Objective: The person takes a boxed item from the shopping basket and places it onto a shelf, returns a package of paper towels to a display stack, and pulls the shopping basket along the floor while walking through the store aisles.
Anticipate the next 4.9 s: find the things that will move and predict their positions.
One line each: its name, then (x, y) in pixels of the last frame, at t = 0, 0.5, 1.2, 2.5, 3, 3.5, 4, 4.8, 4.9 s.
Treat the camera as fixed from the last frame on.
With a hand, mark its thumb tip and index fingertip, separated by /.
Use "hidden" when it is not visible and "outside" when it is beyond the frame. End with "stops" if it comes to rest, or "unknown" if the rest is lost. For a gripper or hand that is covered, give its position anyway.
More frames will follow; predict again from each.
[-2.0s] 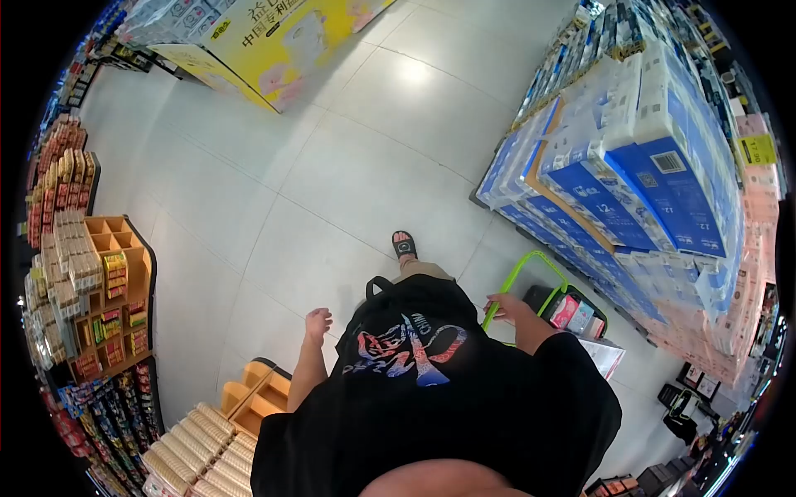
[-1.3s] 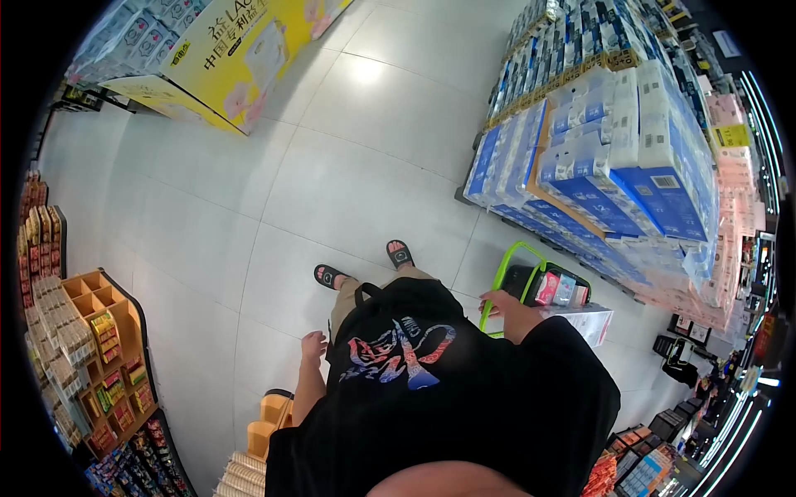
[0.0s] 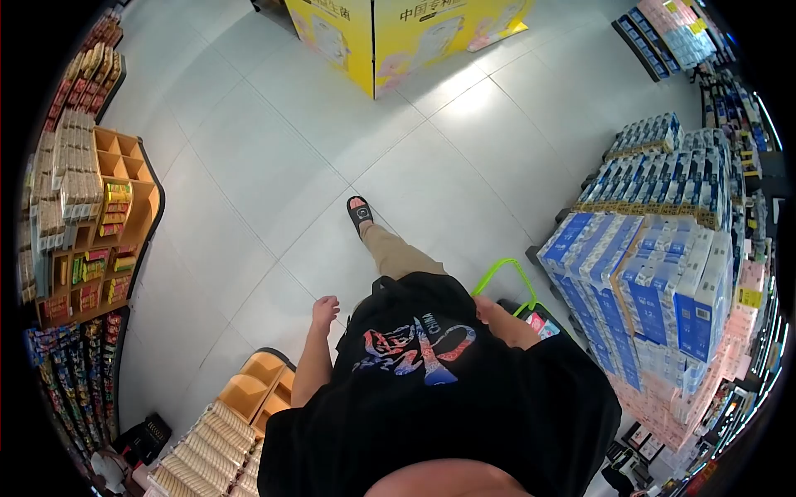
black shopping basket with green handle: (532, 321) hidden hidden (282, 48) (241, 41) (223, 29) (223, 10) outside outside
left hand: (334, 299)/(335, 299) (260, 256)/(264, 258) (222, 202)/(228, 206) (167, 67)/(170, 71) (146, 73)/(149, 76) (151, 66)/(154, 68) (147, 48)/(149, 51) (157, 21)/(158, 24) (156, 18)/(158, 21)
right hand: (463, 299)/(461, 302) (438, 237)/(438, 242) (385, 144)/(388, 147) (242, 65)/(239, 70) (224, 49)/(225, 52) (211, 39)/(213, 41) (210, 23)/(212, 25) (203, 5)/(205, 8) (202, 3)/(204, 6)

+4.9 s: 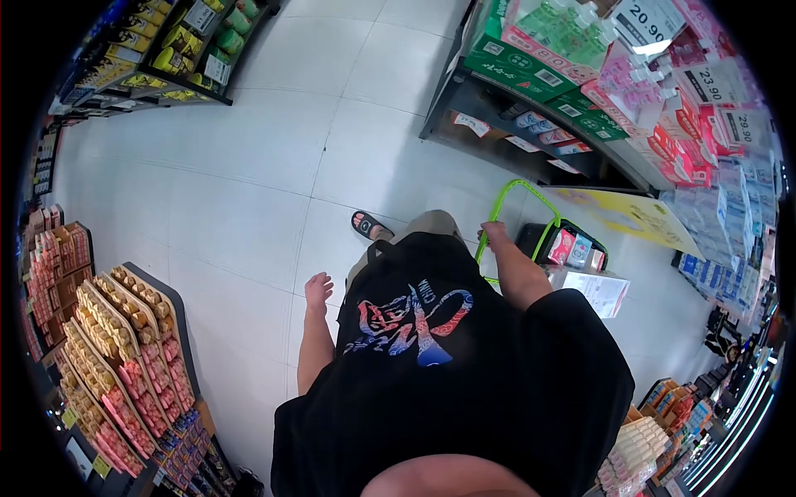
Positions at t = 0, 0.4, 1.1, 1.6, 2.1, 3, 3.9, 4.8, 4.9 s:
black shopping basket with green handle: (565, 250) (543, 236) (509, 202) (490, 182) (462, 167) (384, 151) (331, 130) (340, 135) (340, 135)
long white box with orange top: (593, 292) (593, 292) (593, 292) (593, 292) (593, 292) (593, 292) (593, 292) (285, 146) (294, 156)
left hand: (324, 274)/(325, 273) (292, 246)/(296, 247) (239, 141)/(242, 146) (258, 71)/(261, 76) (275, 17)/(276, 20) (223, 52)/(223, 55) (221, 11)/(220, 13) outside/(266, 1) (273, 2)/(276, 6)
right hand: (481, 221)/(483, 222) (443, 209)/(446, 211) (380, 159)/(377, 162) (342, 138)/(348, 144) (307, 124)/(319, 135) (226, 119)/(235, 125) (200, 101)/(205, 107) (227, 147)/(230, 153) (231, 168)/(233, 178)

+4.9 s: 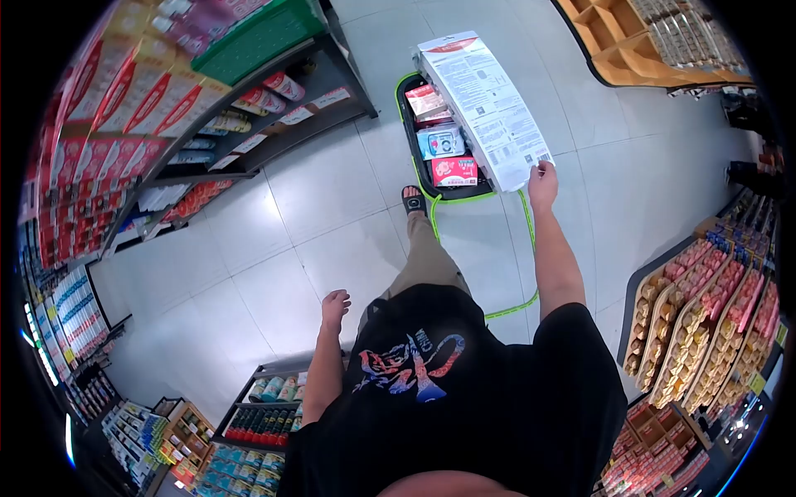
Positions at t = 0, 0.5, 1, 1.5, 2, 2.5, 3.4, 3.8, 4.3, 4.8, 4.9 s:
long white box with orange top: (488, 109) (481, 125) (474, 134) (437, 149) (238, 217) (216, 261) (159, 239) (175, 260) (190, 254) (191, 245) (191, 244)
left hand: (344, 292)/(346, 291) (436, 135)/(429, 140) (470, 118)/(467, 120) (346, 155)/(345, 126) (203, 346)/(193, 329) (192, 342)/(192, 334) (128, 339)/(126, 328) (143, 334)/(146, 324) (150, 321)/(155, 314) (145, 305)/(151, 298) (144, 302)/(150, 295)
right hand: (535, 168)/(540, 163) (526, 120)/(530, 125) (516, 131)/(516, 135) (408, 187)/(404, 175) (230, 297)/(233, 278) (193, 309)/(200, 299) (133, 320)/(131, 301) (141, 318)/(144, 306) (149, 309)/(155, 302) (152, 292)/(158, 286) (150, 291)/(157, 285)

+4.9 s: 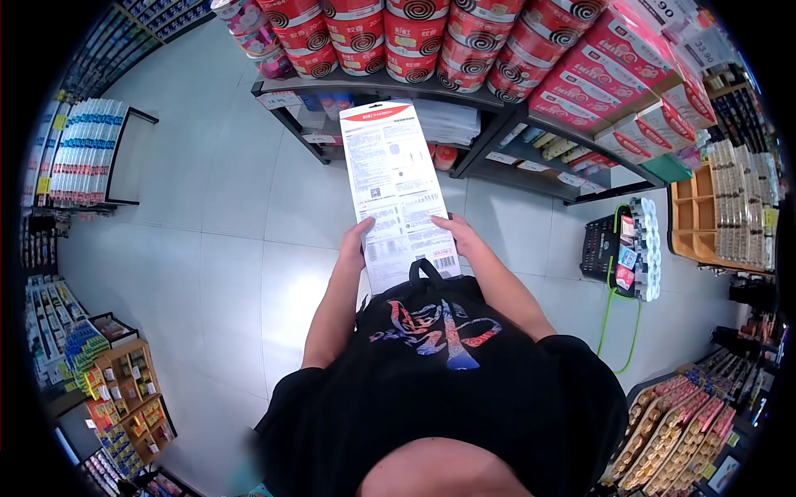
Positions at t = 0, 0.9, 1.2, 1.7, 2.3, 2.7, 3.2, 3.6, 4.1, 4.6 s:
long white box with orange top: (398, 195) (451, 158) (457, 146) (456, 132) (450, 123) (447, 119) (446, 108) hidden hidden hidden
left hand: (371, 219)/(382, 217) (414, 182)/(421, 186) (423, 194)/(424, 194) (425, 189)/(422, 188) (417, 144)/(415, 148) (419, 124)/(420, 128) (423, 101)/(420, 105) (416, 108)/(418, 110) stops
right hand: (433, 219)/(428, 217) (479, 190)/(472, 186) (482, 177)/(476, 172) (483, 159)/(477, 158) (478, 151)/(468, 155) (476, 132)/(468, 138) (475, 119)/(473, 122) stops

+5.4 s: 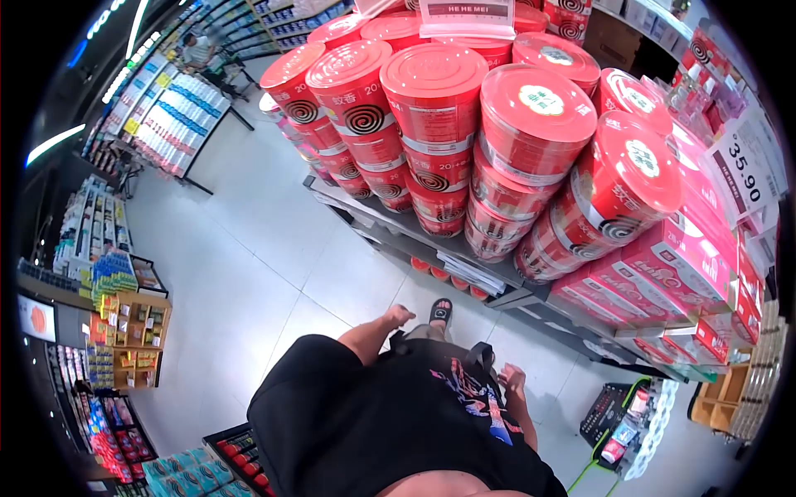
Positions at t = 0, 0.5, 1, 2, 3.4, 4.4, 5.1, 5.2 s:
left hand: (415, 316)/(409, 318) (422, 357)/(417, 354) (381, 385)/(377, 386) (443, 447)/(443, 441) (474, 465)/(475, 459) (480, 489)/(479, 483) outside outside
right hand: (509, 366)/(504, 365) (515, 385)/(515, 385) (461, 424)/(460, 429) (442, 437)/(449, 430) (460, 480)/(464, 475) (460, 495)/(462, 487) (431, 493)/(434, 492) outside

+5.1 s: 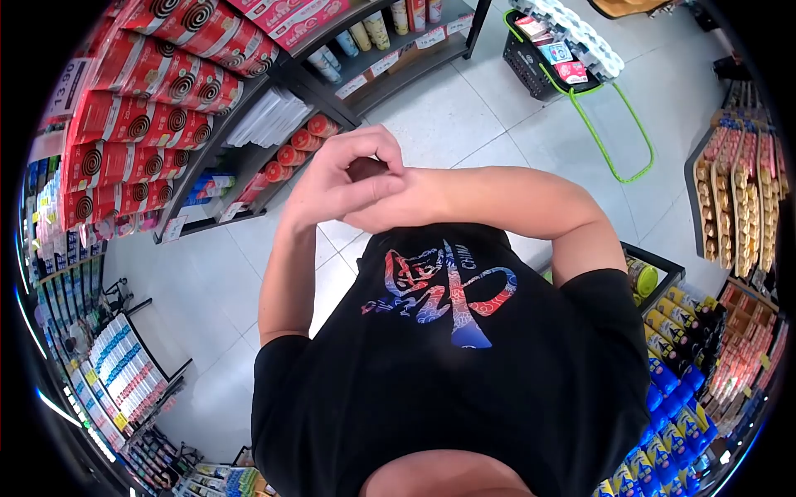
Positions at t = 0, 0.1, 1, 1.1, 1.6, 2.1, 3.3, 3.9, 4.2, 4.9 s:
left hand: (399, 186)/(395, 174) (398, 206)/(393, 186) (421, 265)/(450, 190) (413, 258)/(435, 181) (423, 286)/(477, 219) (402, 282)/(442, 239) (621, 190)/(618, 185) (643, 116)/(637, 120) (640, 77)/(639, 80) (654, 102)/(648, 105)
right hand: (357, 215)/(360, 211) (351, 235)/(360, 232) (375, 297)/(366, 288) (395, 288)/(383, 274) (369, 319)/(353, 302) (372, 303)/(356, 292) (596, 226)/(572, 203) (655, 129)/(635, 105) (648, 77)/(630, 62) (660, 109)/(647, 106)

